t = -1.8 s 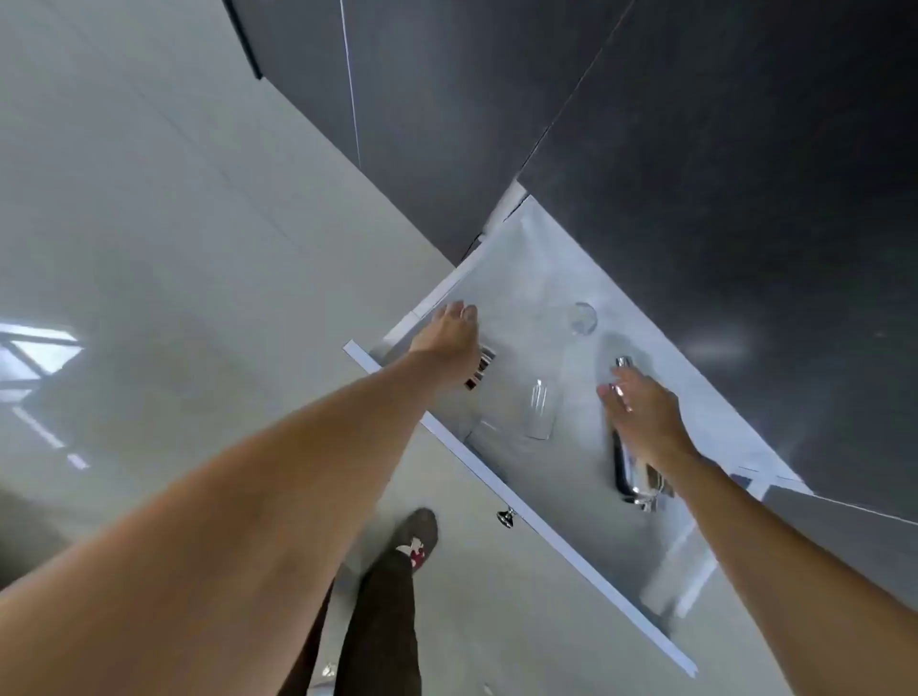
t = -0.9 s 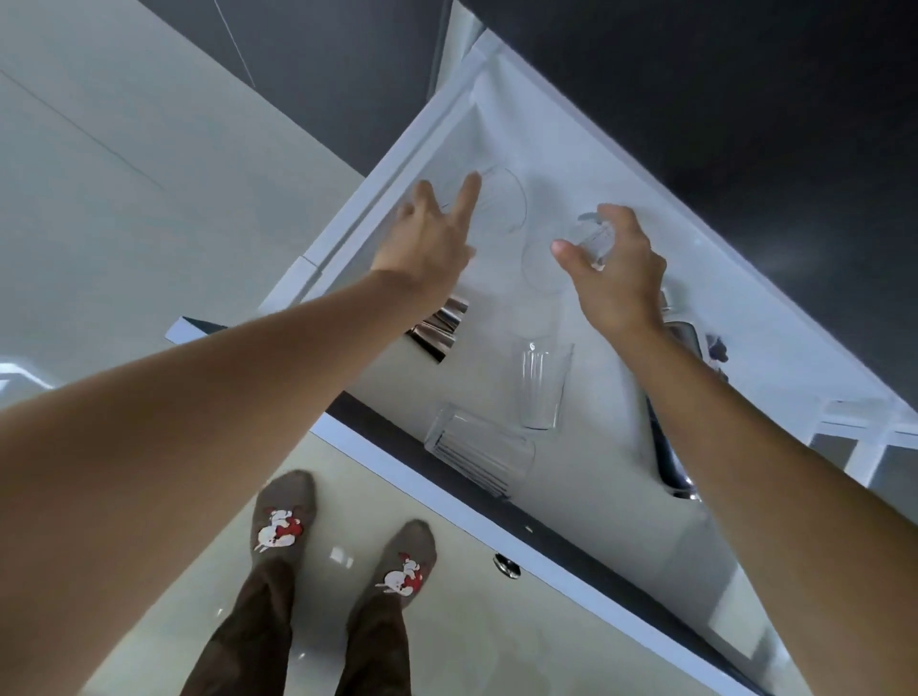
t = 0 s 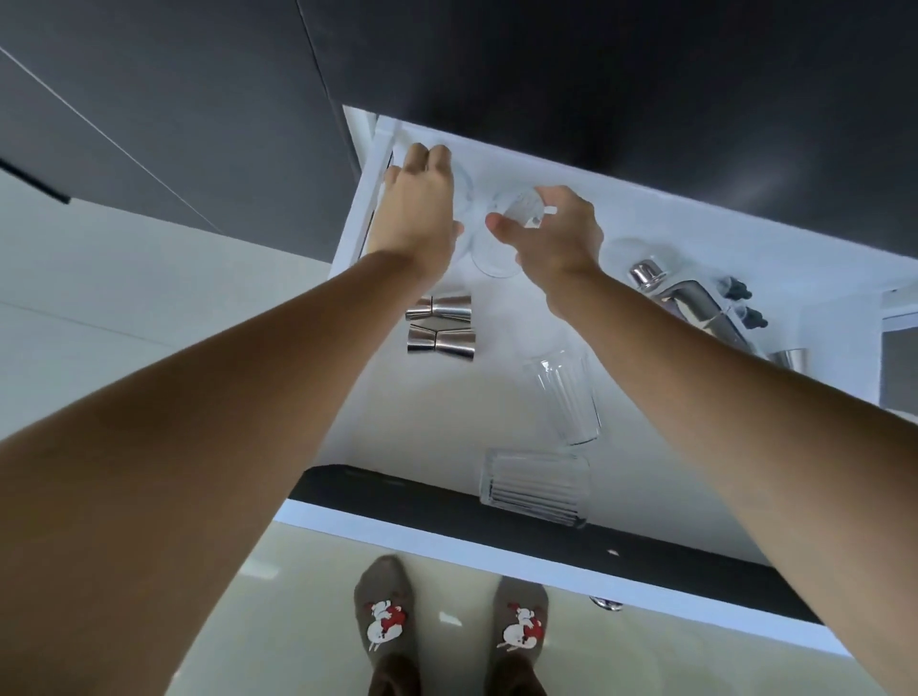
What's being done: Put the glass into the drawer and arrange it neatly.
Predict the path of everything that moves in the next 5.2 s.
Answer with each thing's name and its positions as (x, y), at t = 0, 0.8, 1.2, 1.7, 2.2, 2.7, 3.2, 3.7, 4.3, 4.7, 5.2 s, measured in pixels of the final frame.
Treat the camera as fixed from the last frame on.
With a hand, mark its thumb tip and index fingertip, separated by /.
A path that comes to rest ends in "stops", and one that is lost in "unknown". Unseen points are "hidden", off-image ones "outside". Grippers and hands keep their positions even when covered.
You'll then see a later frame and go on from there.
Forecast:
clear ribbed glass: (535, 487) (544, 489) (535, 479) (441, 391) (443, 393) (443, 393) (443, 393) (443, 393) (435, 380) (420, 327) (433, 271)
clear ribbed glass: (567, 396) (573, 394) (582, 385) (553, 366) (538, 382) (538, 382) (538, 382) (538, 382) (506, 350) (492, 324) (498, 285)
steel jigger: (440, 307) (440, 307) (440, 307) (440, 307) (440, 307) (451, 275) (483, 296) (556, 306) (549, 301) (549, 301) (558, 300)
steel jigger: (442, 342) (442, 342) (442, 342) (442, 342) (442, 342) (457, 314) (567, 316) (615, 355) stops
left hand: (456, 214)/(441, 152) (537, 502)/(525, 444) (520, 507)/(509, 446) (455, 428)/(450, 355) (479, 334)/(441, 284) (405, 301)/(422, 272) (478, 302)/(481, 276) (543, 325)/(554, 273) (456, 371)/(443, 309) (443, 357)/(422, 285) (451, 277)/(426, 206)
right hand: (488, 208)/(532, 188) (543, 418)/(580, 359) (556, 397)/(593, 360) (552, 391)/(561, 336) (479, 339)/(509, 310) (469, 331)/(472, 298) (567, 347)/(576, 325) (581, 370)/(613, 326) (507, 382)/(505, 340) (491, 347)/(496, 303) (490, 298)/(509, 251)

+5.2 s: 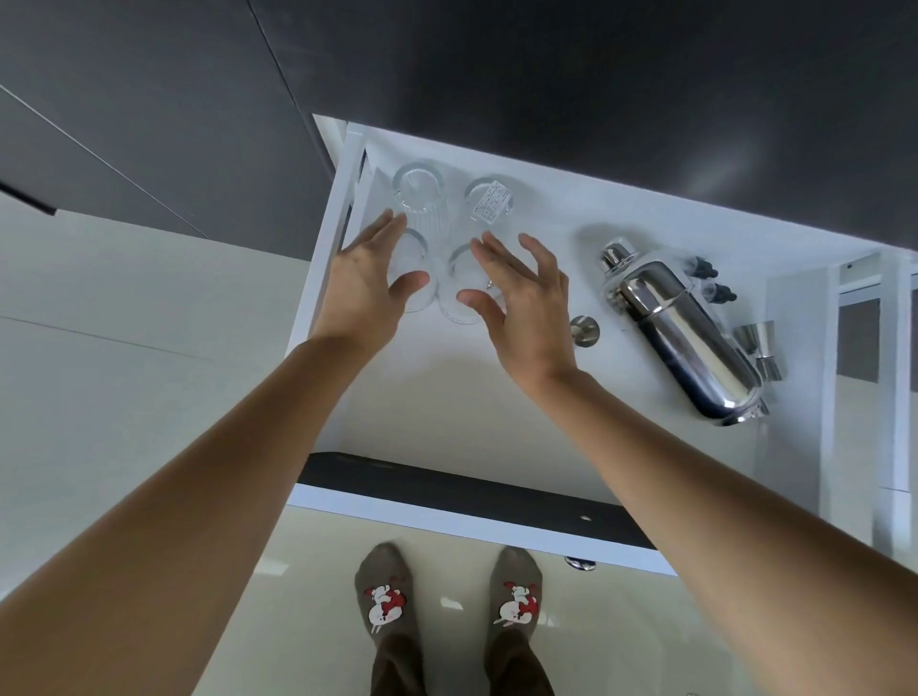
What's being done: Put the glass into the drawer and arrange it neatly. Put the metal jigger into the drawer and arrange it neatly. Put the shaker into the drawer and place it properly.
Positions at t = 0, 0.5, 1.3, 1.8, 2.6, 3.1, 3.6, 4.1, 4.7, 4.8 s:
steel jigger: (526, 288) (535, 287) (398, 341) stops
steel jigger: (582, 332) (578, 334) (453, 350) stops
steel jigger: (765, 350) (765, 350) (765, 350) (761, 345) (756, 339) (737, 340) (522, 392) (430, 410) stops
steel jigger: (746, 342) (746, 342) (746, 342) (740, 350) (731, 363) (756, 399) (435, 415) (382, 397) stops
steel cocktail shaker: (686, 334) (686, 334) (686, 334) (686, 334) (686, 334) (686, 334) (686, 334) (686, 334) (568, 379) (587, 384)
left hand: (424, 272)/(398, 206) (504, 330)/(539, 269) (423, 357)/(406, 328) (640, 338)/(646, 304) (735, 404)/(746, 394) (756, 417)/(760, 378) (437, 433)/(438, 394) (402, 416)/(383, 385) (557, 353)/(542, 313) (562, 350)/(543, 306)
right hand: (462, 290)/(478, 244) (573, 347)/(580, 317) (445, 370)/(451, 348) (766, 309)/(746, 298) (804, 325)/(786, 311) (746, 366)/(759, 342) (547, 410)/(539, 382) (434, 422)/(426, 404) (551, 359)/(570, 296) (570, 362)/(594, 300)

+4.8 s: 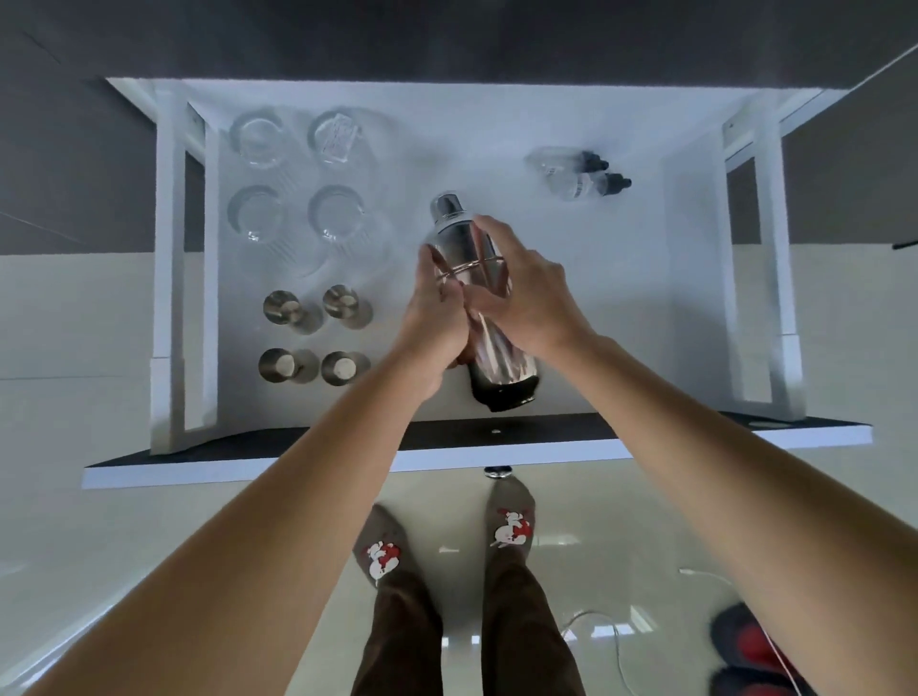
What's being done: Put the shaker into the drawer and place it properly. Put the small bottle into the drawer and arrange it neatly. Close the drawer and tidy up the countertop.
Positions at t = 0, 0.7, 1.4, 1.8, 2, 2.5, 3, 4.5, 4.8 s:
steel cocktail shaker: (482, 303) (687, 308) (708, 313) stops
small clear dropper bottle: (572, 162) (572, 162) (572, 162) (551, 201) (544, 199) (439, 198) (428, 202) (400, 127) hidden
small clear dropper bottle: (595, 185) (595, 185) (611, 182) (572, 222) (566, 229) (546, 203) (461, 203) (437, 124) hidden
white drawer with dark front: (473, 276) (473, 276) (473, 276) (473, 276) (473, 276) (473, 276) (473, 276) (480, 212) (480, 146)
left hand: (451, 275)/(428, 235) (653, 311)/(630, 251) (578, 220)/(573, 171) (516, 217)/(526, 199) (535, 222)/(571, 189) (450, 217)/(436, 168) (433, 212)/(425, 178) (386, 367)/(242, 279) (387, 272)/(229, 209)
right hand: (460, 285)/(473, 217) (660, 307)/(692, 231) (665, 222)/(655, 176) (619, 228)/(592, 208) (605, 246)/(584, 230) (536, 213)/(550, 171) (480, 214)/(466, 198) (517, 368)/(598, 280) (514, 283)/(648, 225)

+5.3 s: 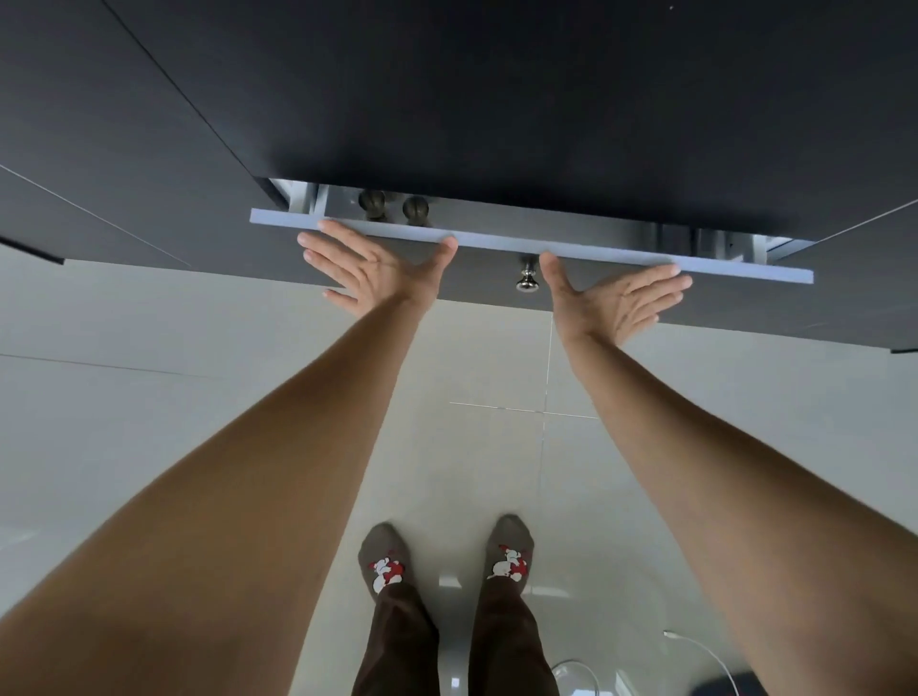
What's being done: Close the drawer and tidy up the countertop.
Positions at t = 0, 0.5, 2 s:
left hand: (450, 233)/(320, 225) (450, 221)/(323, 190) unknown
right hand: (547, 250)/(671, 274) (563, 234)/(673, 233) unknown

